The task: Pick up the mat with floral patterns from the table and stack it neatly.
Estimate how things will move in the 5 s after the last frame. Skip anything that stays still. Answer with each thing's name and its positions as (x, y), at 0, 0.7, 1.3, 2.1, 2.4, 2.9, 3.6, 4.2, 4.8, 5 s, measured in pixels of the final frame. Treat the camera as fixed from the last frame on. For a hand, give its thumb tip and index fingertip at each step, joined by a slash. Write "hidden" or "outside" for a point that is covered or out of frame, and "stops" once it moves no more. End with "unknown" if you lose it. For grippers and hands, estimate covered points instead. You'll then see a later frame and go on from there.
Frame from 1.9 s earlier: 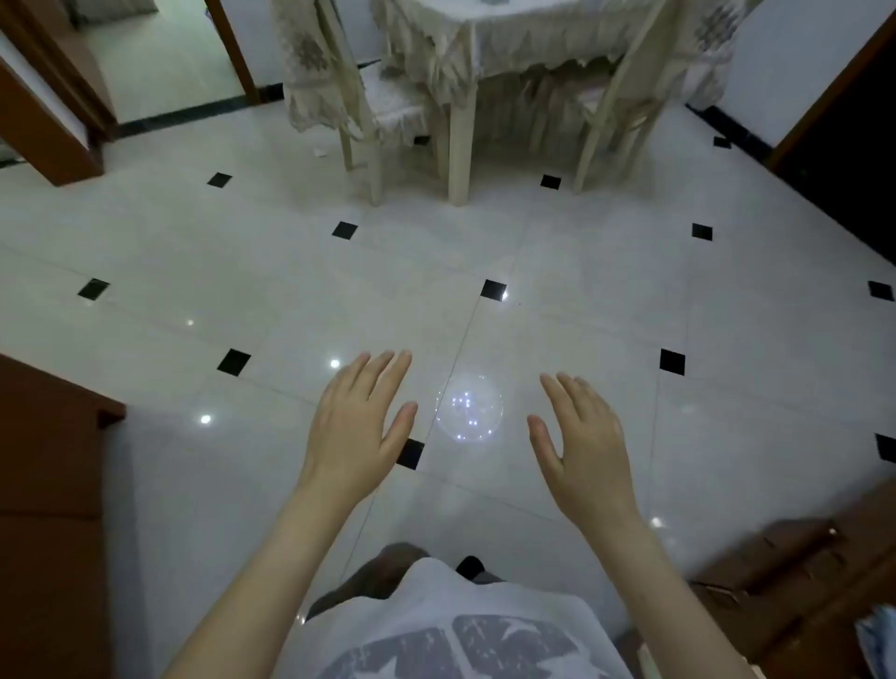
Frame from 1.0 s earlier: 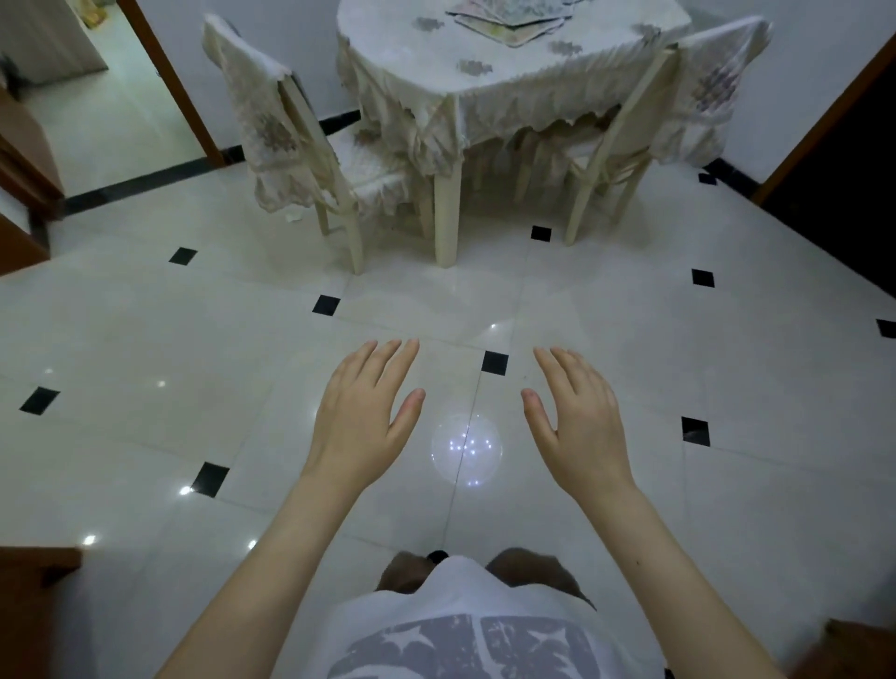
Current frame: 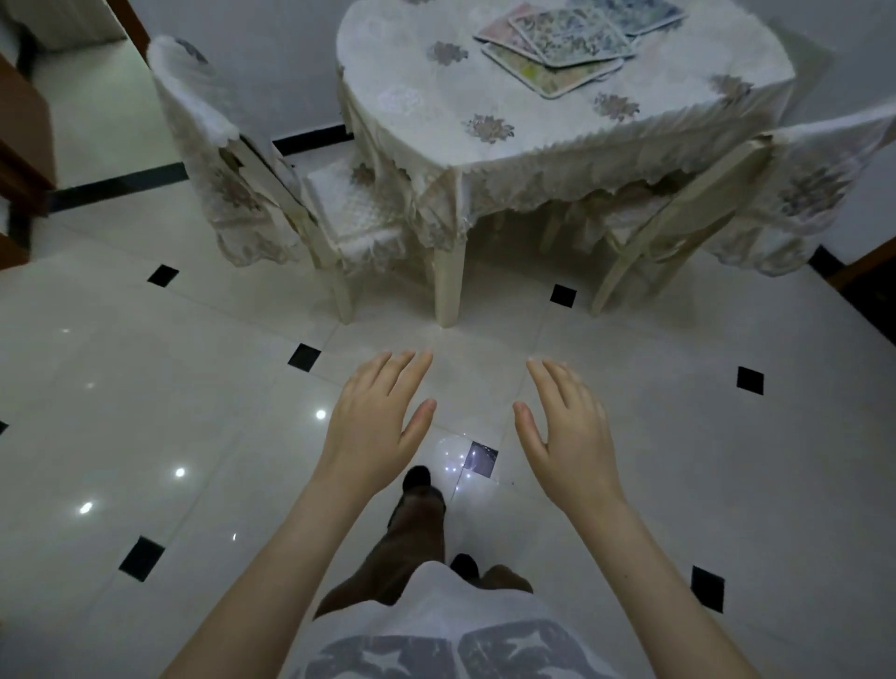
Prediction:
wildflower mat with BEAUTIFUL in capitals: (571, 36) (571, 36) (571, 36) (571, 36) (571, 36) (571, 36) (572, 34) (577, 20) (568, 4) (552, 5)
left hand: (427, 398)/(421, 355) (453, 133)/(455, 112) (538, 65)/(532, 59) (552, 20)/(547, 12) outside outside (544, 36)/(529, 36) (544, 26)/(540, 24) (540, 8)/outside (525, 13)/(525, 3)
right hand: (522, 404)/(534, 365) (523, 150)/(538, 133) (593, 72)/(599, 57) (593, 24)/(597, 13) outside outside (600, 28)/(610, 21) (615, 9)/(616, 3) outside outside

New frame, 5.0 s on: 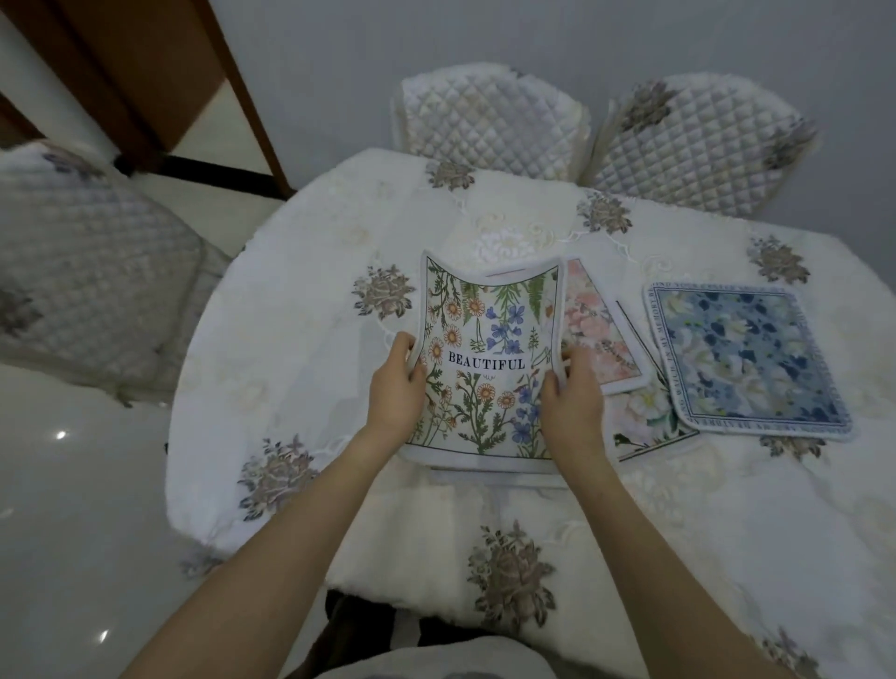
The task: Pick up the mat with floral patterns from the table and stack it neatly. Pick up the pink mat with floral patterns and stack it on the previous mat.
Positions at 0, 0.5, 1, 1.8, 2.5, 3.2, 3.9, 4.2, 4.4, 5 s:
wildflower mat with BEAUTIFUL in capitals: (487, 368) (318, 382) (243, 373) (282, 330) (291, 335) stops
pink floral mat: (584, 329) (584, 329) (584, 329) (584, 329) (584, 329) (584, 329) (584, 329) (584, 329) (541, 332) (538, 336)
left hand: (419, 363)/(421, 353) (239, 382)/(235, 376) (162, 366)/(157, 358) (209, 311)/(208, 307) (212, 336)/(233, 310) (262, 293)/(263, 308) (469, 339)/(463, 350) (493, 334)/(483, 339) (492, 335)/(471, 328) (481, 328)/(472, 318)
right hand: (552, 371)/(550, 361) (383, 379)/(382, 367) (306, 374)/(308, 363) (343, 343)/(346, 339) (336, 361)/(348, 338) (354, 347)/(359, 353) (568, 394)/(561, 399) (578, 365)/(591, 357) (582, 341)/(597, 331) (611, 323)/(629, 322)

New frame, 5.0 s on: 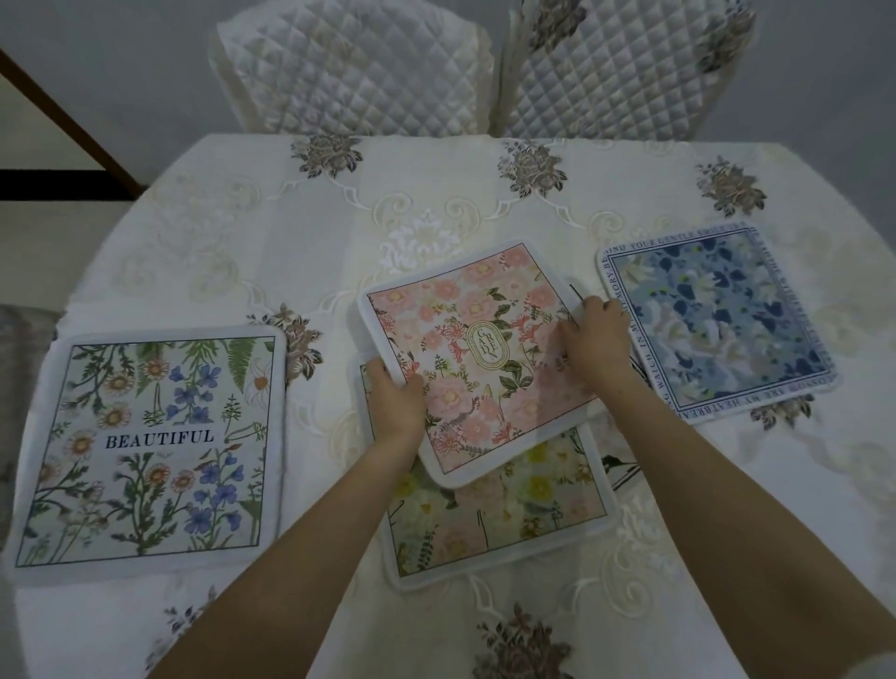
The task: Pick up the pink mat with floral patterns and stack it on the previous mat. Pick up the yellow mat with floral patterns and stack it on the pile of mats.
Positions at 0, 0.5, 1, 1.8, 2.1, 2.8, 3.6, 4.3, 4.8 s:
pink floral mat: (486, 351) (458, 389) (298, 436) (134, 446) (156, 440) stops
left hand: (414, 374)/(399, 363) (366, 387)/(361, 368) (179, 432)/(178, 414) (15, 446)/(12, 431) (42, 454)/(30, 445) (30, 448)/(14, 417) (259, 565)/(267, 543) (477, 545)/(468, 536) (449, 502)/(426, 448)
right hand: (569, 322)/(589, 313) (566, 366)/(572, 370) (408, 422)/(412, 437) (240, 432)/(234, 439) (257, 440)/(257, 442) (230, 442)/(264, 420) (365, 623)/(398, 587) (594, 556)/(604, 527) (547, 469)/(560, 422)

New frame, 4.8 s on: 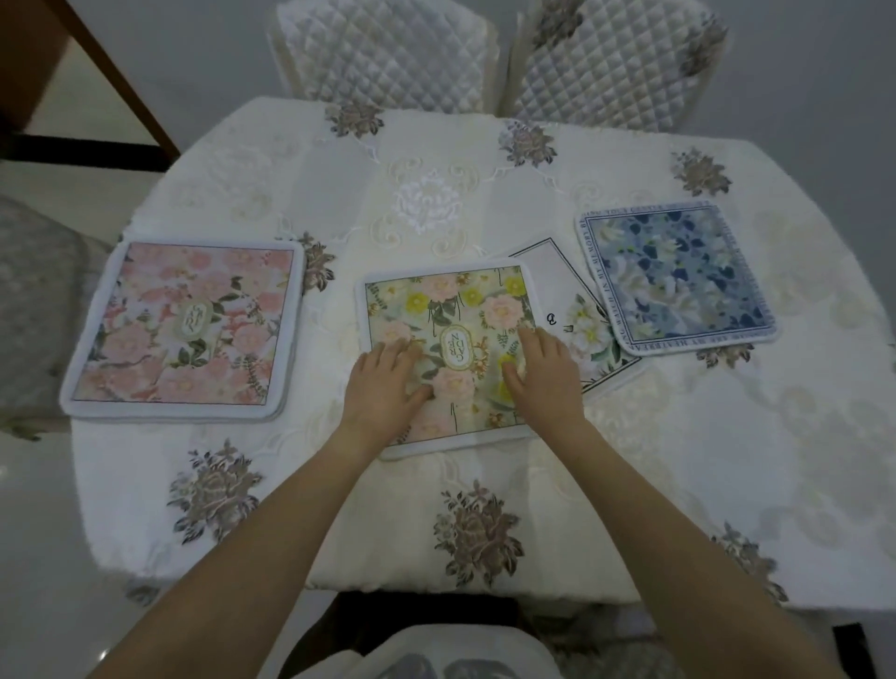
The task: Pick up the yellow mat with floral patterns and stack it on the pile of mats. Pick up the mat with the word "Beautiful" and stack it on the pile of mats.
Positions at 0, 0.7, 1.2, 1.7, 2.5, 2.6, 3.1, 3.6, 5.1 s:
yellow floral mat: (456, 349) (457, 351) (459, 361) (422, 366) (180, 328) (164, 324) (175, 322) (191, 326) (189, 325)
left hand: (426, 383)/(412, 342) (397, 369)/(358, 341) (406, 363)/(384, 328) (376, 366)/(354, 327) (130, 317)/(103, 273) (113, 309)/(84, 265) (108, 312)/(86, 278) (126, 324)/(73, 307) (467, 352)/(460, 336)
right hand: (508, 361)/(524, 328) (505, 348)/(554, 314) (523, 353)/(543, 319) (474, 355)/(492, 310) (227, 320)/(248, 272) (210, 316)/(232, 270) (240, 320)/(267, 291) (253, 328)/(287, 309) (517, 397)/(539, 387)

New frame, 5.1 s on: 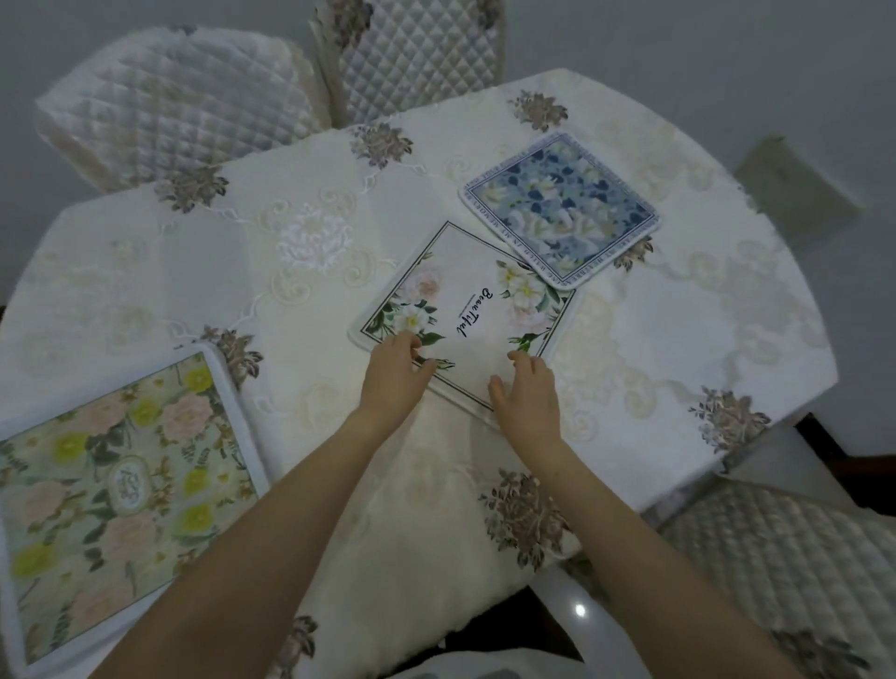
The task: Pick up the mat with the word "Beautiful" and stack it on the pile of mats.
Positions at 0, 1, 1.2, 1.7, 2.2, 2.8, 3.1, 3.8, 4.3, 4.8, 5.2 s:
white floral mat with cursive Beautiful: (472, 315) (469, 322) (468, 326) (424, 349) (259, 385) (119, 481) (132, 477) (152, 466) (142, 452) stops
left hand: (433, 361)/(419, 350) (397, 323)/(372, 306) (389, 327)/(375, 320) (344, 369)/(336, 366) (160, 454)/(149, 445) outside outside (31, 594)/outside outside (174, 564)/(171, 499) outside
right hand: (498, 377)/(511, 358) (514, 371)/(552, 358) (521, 374)/(535, 374) (480, 380)/(485, 374) (321, 401)/(321, 396) (180, 475)/(195, 445) (196, 476)/(206, 454) (214, 478)/(253, 441) (182, 444)/(208, 408) (306, 524)/(336, 466) outside

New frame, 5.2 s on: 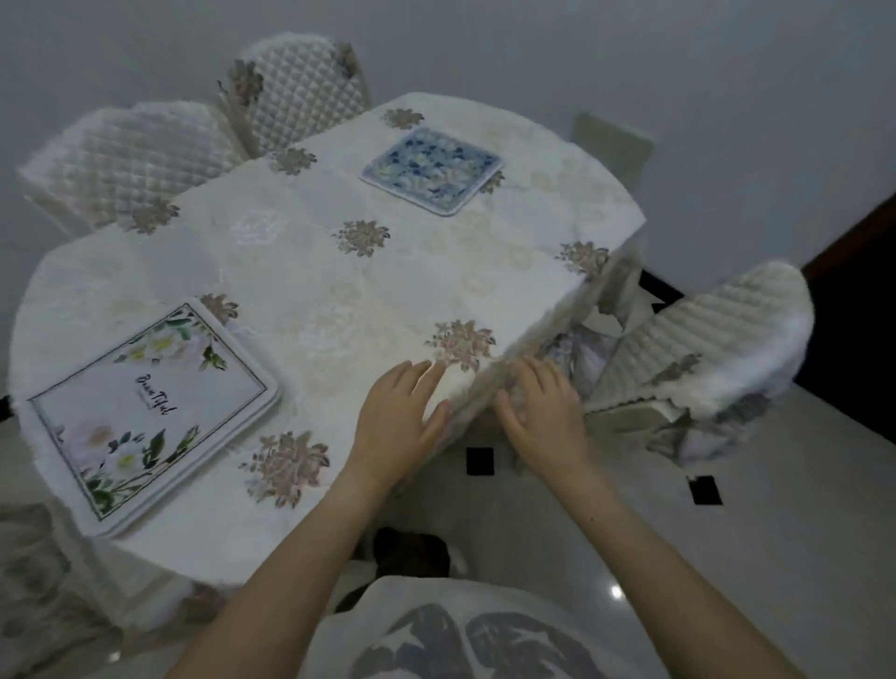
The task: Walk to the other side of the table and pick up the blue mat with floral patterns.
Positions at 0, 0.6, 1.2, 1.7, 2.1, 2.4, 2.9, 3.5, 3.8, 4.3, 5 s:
left hand: (445, 399)/(439, 365) (786, 509)/(788, 473) outside outside outside (848, 196)/(819, 187) (741, 116)/(718, 115) (637, 56)/(616, 65) (587, 75)/(566, 85) (510, 69)/(492, 89) (458, 144)/(453, 159)
right hand: (504, 393)/(515, 365) (826, 558)/(852, 544) outside outside outside (866, 187)/(850, 179) (759, 101)/(739, 103) (632, 54)/(616, 53) (583, 65)/(565, 69) (499, 71)/(482, 72) (416, 124)/(394, 129)

